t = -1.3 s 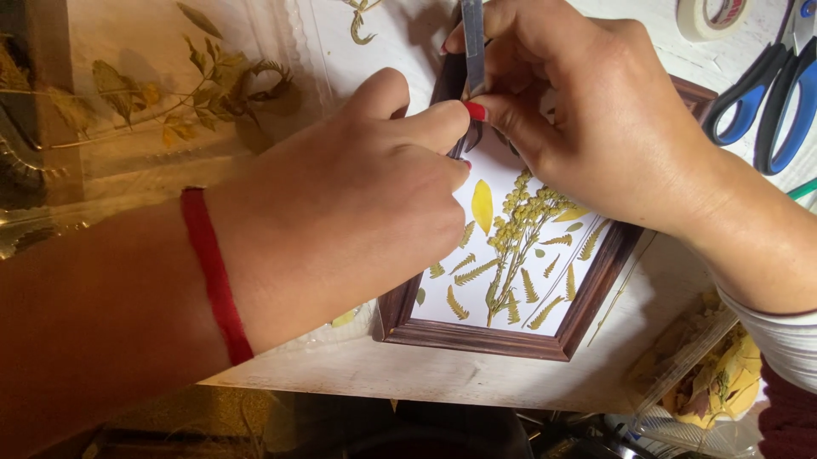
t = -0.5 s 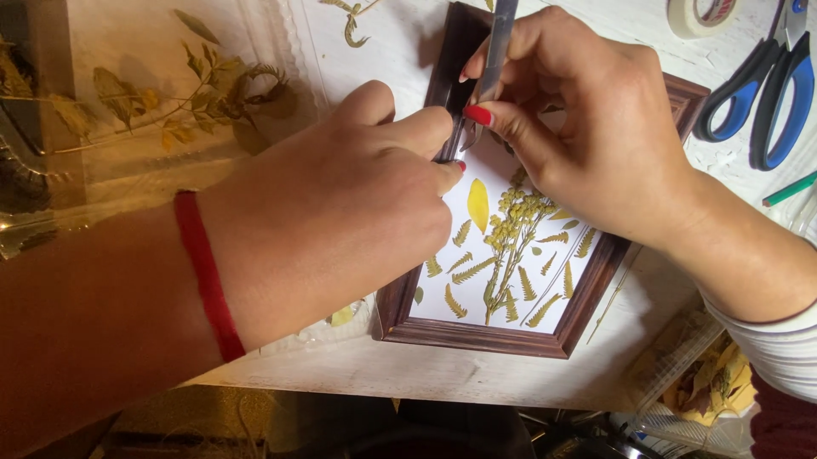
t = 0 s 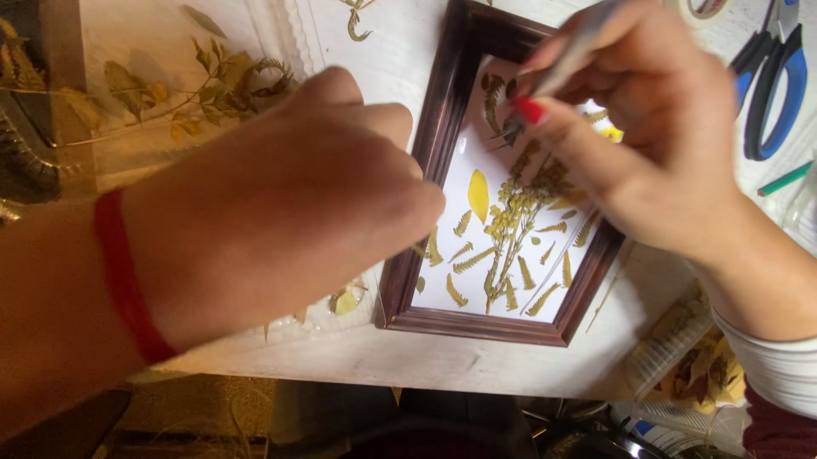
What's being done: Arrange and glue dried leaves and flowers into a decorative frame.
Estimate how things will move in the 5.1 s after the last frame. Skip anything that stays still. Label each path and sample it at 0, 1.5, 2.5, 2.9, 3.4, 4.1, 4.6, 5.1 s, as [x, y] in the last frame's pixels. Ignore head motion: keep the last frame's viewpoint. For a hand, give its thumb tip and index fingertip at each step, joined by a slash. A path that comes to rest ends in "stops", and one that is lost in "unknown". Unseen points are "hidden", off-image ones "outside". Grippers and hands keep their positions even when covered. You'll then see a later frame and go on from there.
metal tweezers: [562, 66] [586, 149] [557, 127] [559, 129] [561, 129] [557, 133] [587, 201] [649, 171]
small dried fern leaf: hidden [486, 148] [467, 125] [469, 127] [472, 125] [468, 126] [421, 185] [421, 185]
left hand: [375, 233]/[359, 243] [417, 150]/[418, 111] [436, 210]/[447, 157] [424, 223]/[450, 155] [423, 216]/[439, 158] [423, 230]/[439, 158] [425, 287]/[434, 234] [471, 343]/[434, 258]
right hand: [546, 109]/[561, 73] [511, 169]/[572, 185] [489, 151]/[540, 161] [491, 152]/[542, 163] [493, 153]/[541, 163] [492, 155]/[541, 168] [529, 189]/[573, 228] [711, 201]/[666, 198]

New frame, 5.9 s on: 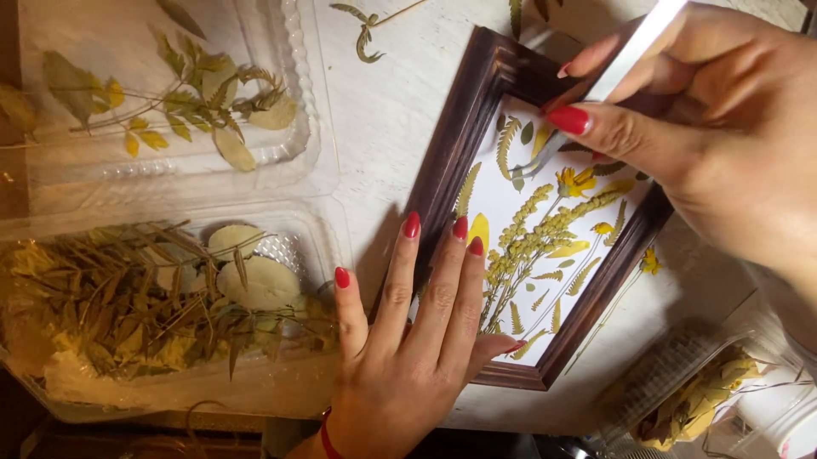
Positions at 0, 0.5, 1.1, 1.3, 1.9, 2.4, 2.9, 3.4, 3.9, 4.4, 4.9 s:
metal tweezers: [606, 83] [581, 75] [576, 80] [570, 83] [561, 88] [539, 195] [524, 273] [508, 268] [503, 269] [514, 268] [576, 277]
left hand: [517, 330]/[469, 243] [518, 325]/[467, 239] [516, 324]/[472, 237] [517, 321]/[469, 236] [522, 315]/[468, 223] [518, 313]/[464, 227] [511, 312]/[461, 230] [512, 309]/[461, 232] [512, 312]/[461, 232] [516, 311]/[465, 230] [523, 309]/[482, 223]
right hand: [583, 111]/[579, 71] [541, 111]/[564, 58] [541, 99]/[569, 67] [536, 97]/[566, 70] [528, 94]/[560, 64] [621, 248]/[619, 232] [537, 268]/[554, 227] [518, 250]/[502, 205] [521, 240]/[529, 226] [538, 251]/[520, 218] [551, 288]/[562, 235]

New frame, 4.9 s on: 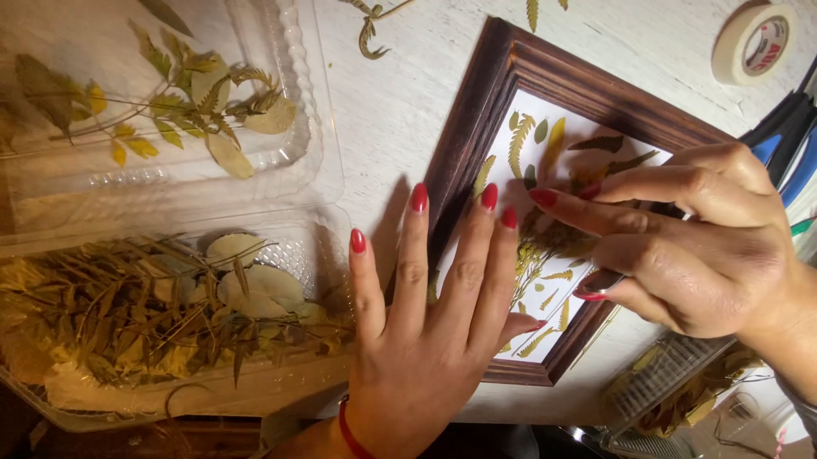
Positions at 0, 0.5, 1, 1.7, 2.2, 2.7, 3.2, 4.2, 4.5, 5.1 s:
metal tweezers: [600, 282] [643, 326] [671, 347] [767, 304] [742, 176] [620, 167] [602, 165] [606, 167] [613, 169] [681, 190]
left hand: [542, 313]/[500, 222] [560, 322]/[513, 207] [563, 320]/[504, 201] [553, 314]/[504, 198] [529, 368]/[493, 277] [526, 363]/[486, 274] [527, 369]/[488, 274] [522, 370]/[488, 275] [522, 363]/[489, 266] [551, 384]/[508, 260]
right hand: [573, 293]/[585, 237] [609, 322]/[632, 287] [624, 347]/[648, 308] [735, 315]/[694, 275] [687, 199]/[664, 190] [595, 199]/[604, 165] [573, 202]/[591, 183] [579, 200]/[599, 181] [583, 205]/[605, 184] [714, 155]/[690, 149]

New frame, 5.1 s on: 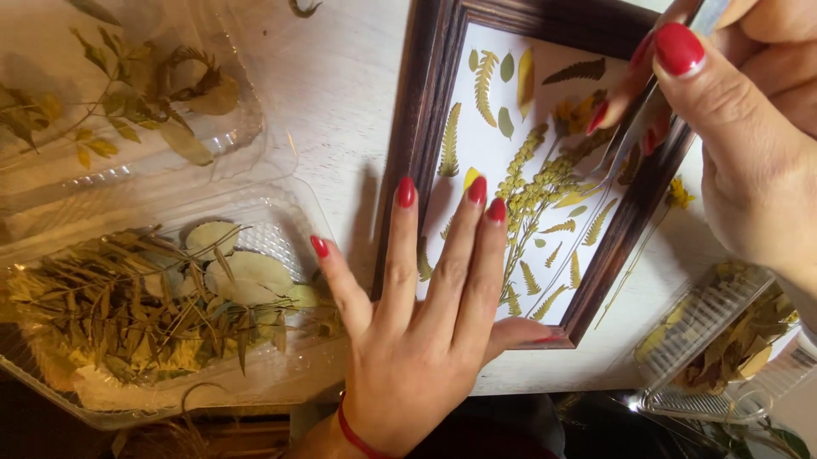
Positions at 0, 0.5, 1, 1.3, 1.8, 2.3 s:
metal tweezers: [654, 92] [562, 15] [561, 14] [561, 10] [614, 6] outside
left hand: [559, 328]/[491, 207] [570, 277]/[499, 148] [569, 283]/[504, 152] [573, 287]/[505, 151] [584, 304]/[523, 166] [540, 402]/[578, 378]
right hand: [677, 41]/[656, 45] outside outside outside outside outside

